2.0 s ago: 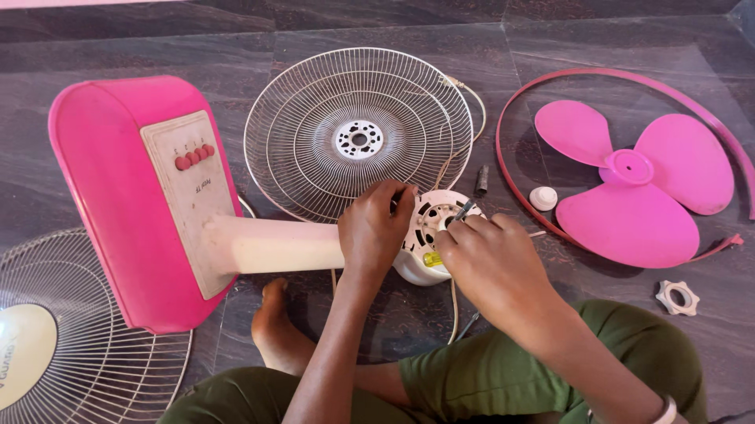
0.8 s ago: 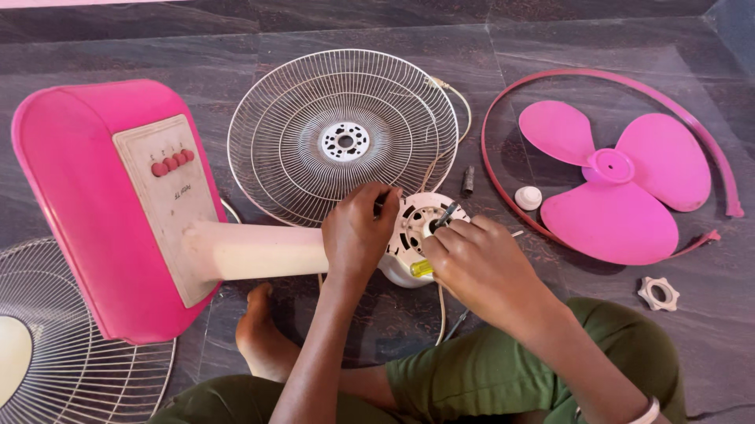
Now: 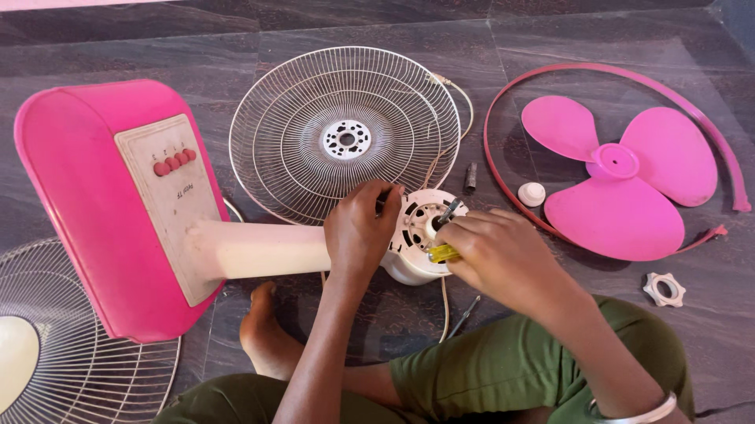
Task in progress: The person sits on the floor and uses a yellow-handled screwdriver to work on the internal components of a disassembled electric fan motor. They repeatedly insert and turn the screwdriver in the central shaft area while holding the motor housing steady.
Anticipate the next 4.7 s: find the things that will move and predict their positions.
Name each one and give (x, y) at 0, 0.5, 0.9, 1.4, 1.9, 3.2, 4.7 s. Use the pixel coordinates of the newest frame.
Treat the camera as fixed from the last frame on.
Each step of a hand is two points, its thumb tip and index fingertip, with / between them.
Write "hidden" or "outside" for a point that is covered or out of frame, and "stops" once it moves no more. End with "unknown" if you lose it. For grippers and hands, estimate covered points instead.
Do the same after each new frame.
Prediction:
yellow-handled screwdriver: (442, 253) (439, 257) (466, 244) (514, 200) hidden (485, 253) hidden
left hand: (399, 190)/(388, 194) (398, 189)/(389, 192) (396, 190)/(387, 195) (399, 189)/(389, 194) (400, 191)/(391, 194) (401, 194)/(396, 193) (390, 271)/(378, 186)
right hand: (448, 265)/(445, 242) (444, 267)/(437, 247) (459, 259)/(447, 239) (497, 209)/(502, 200) (474, 242)/(480, 239) (477, 239)/(494, 227) (425, 284)/(428, 200)

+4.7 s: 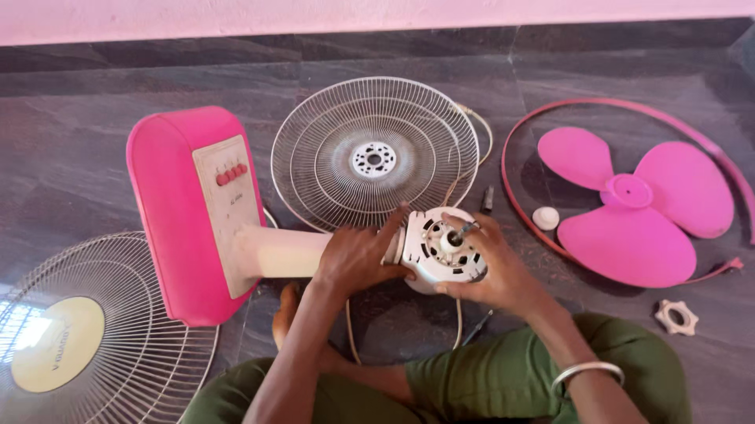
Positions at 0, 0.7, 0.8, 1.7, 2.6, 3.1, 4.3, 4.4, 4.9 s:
left hand: (411, 280)/(401, 202) (412, 282)/(409, 201) (411, 283)/(409, 202) (398, 273)/(399, 218) (370, 289)/(367, 239) (376, 285)/(353, 244) (376, 282)/(357, 243) (379, 282)/(358, 243) (374, 277)/(355, 238)
right hand: (441, 293)/(446, 216) (464, 240)/(463, 224) (463, 246)/(459, 229) (429, 282)/(465, 201) (428, 300)/(454, 205) (434, 285)/(457, 206) (441, 295)/(455, 208) (443, 298)/(457, 210) (431, 291)/(445, 202)

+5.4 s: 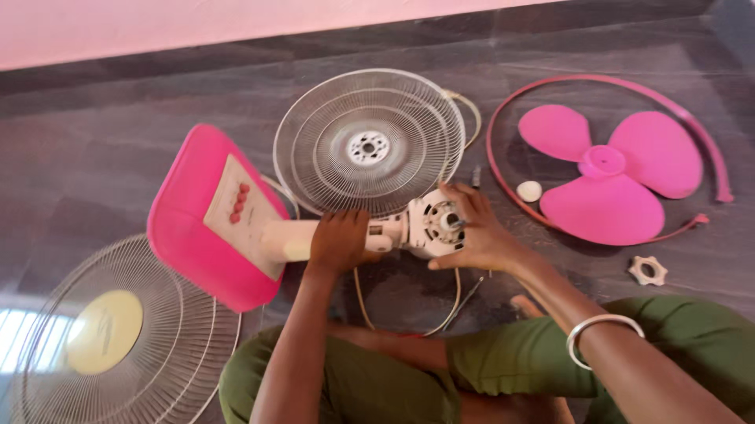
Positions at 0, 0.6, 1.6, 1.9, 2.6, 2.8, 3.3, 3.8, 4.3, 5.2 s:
left hand: (380, 256)/(363, 220) (379, 274)/(365, 229) (429, 231)/(427, 219) (426, 224)/(421, 211) (427, 222)/(406, 228) (417, 214)/(402, 227) (415, 214)/(403, 226) (418, 216)/(404, 227) (418, 216)/(405, 225) (423, 218)/(411, 230)
right hand: (435, 266)/(443, 183) (428, 280)/(472, 204) (434, 295)/(475, 208) (453, 272)/(468, 207) (470, 246)/(478, 240) (469, 248)/(477, 246) (480, 238)/(478, 238) (485, 233)/(480, 228) (488, 234)/(484, 232) (491, 231)/(483, 228)

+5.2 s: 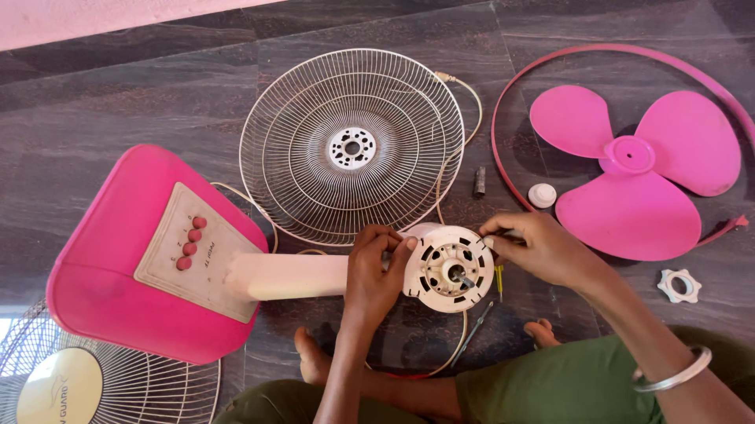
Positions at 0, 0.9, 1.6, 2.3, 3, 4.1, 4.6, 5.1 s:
right hand: (490, 243)/(482, 239) (492, 251)/(486, 244) (485, 268)/(488, 268) (483, 282)/(477, 283) (483, 293)/(477, 281) (479, 293)/(479, 272) (475, 287)/(479, 274) (477, 287)/(480, 273)

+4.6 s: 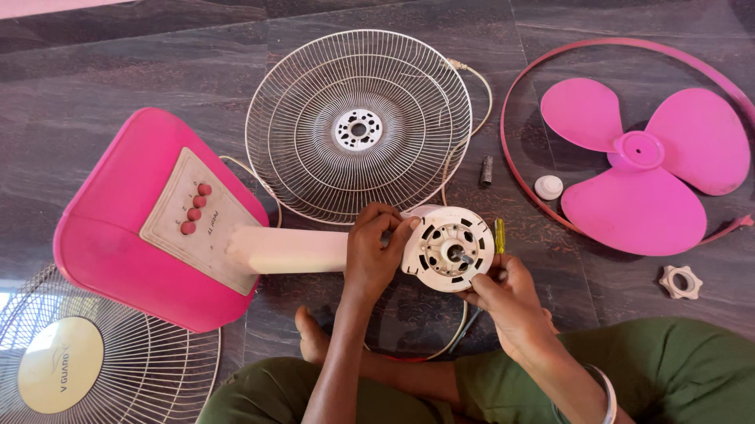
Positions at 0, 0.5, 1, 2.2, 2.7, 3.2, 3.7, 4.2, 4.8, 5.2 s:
left hand: (416, 221)/(405, 235) (416, 220)/(402, 234) (413, 223)/(402, 236) (415, 222)/(402, 229) (415, 225)/(412, 207) (438, 307)/(412, 199) (431, 297)/(415, 213) (422, 289)/(414, 196) (353, 278)/(331, 227) (355, 273)/(333, 228)
right hand: (476, 274)/(481, 262) (478, 274)/(481, 261) (468, 269)/(480, 257) (475, 268)/(488, 251) (444, 271)/(456, 227) (447, 268)/(457, 226) (429, 296)/(451, 216) (449, 292)/(453, 211) (440, 299)/(464, 196) (446, 290)/(461, 194)

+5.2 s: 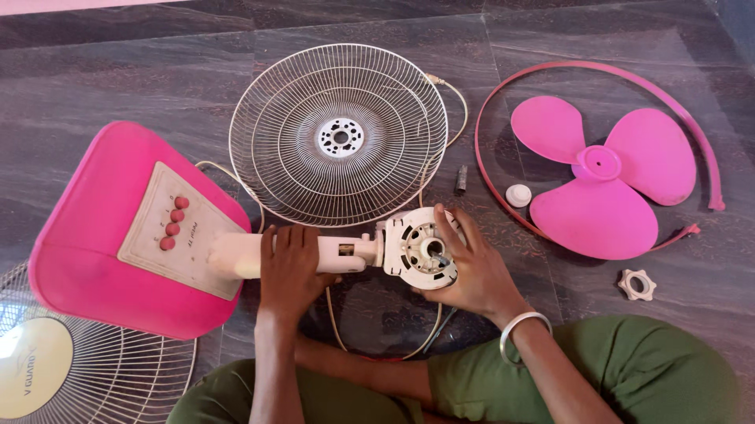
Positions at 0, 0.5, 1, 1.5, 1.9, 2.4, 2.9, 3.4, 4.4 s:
left hand: (335, 280)/(314, 236) (341, 278)/(319, 238) (363, 292)/(338, 218) (410, 272)/(385, 214) (405, 268)/(380, 252) (381, 246)/(384, 246) (386, 255)/(386, 251) (387, 250)/(393, 247) (392, 245)/(393, 241)
right hand: (425, 297)/(439, 204) (423, 297)/(435, 197) (421, 297)/(442, 199) (423, 306)/(447, 199) (412, 297)/(458, 201) (411, 300)/(458, 201) (409, 300)/(458, 202) (409, 300)/(456, 202) (431, 270)/(423, 239)

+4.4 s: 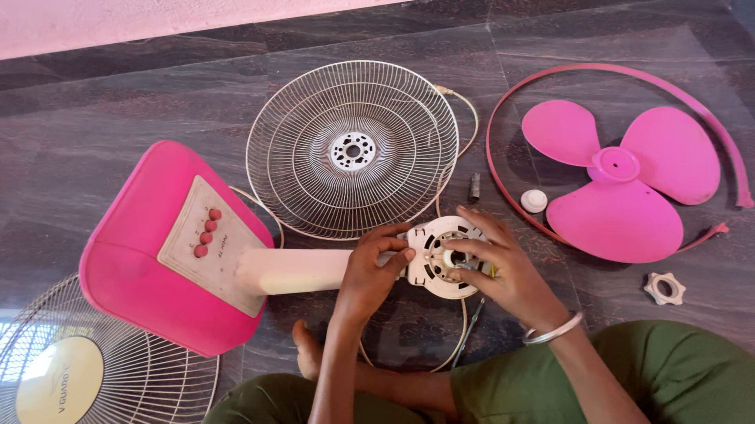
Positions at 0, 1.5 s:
left hand: (412, 254)/(413, 251) (446, 296)/(412, 215)
right hand: (453, 278)/(443, 247) (448, 257)/(462, 242)

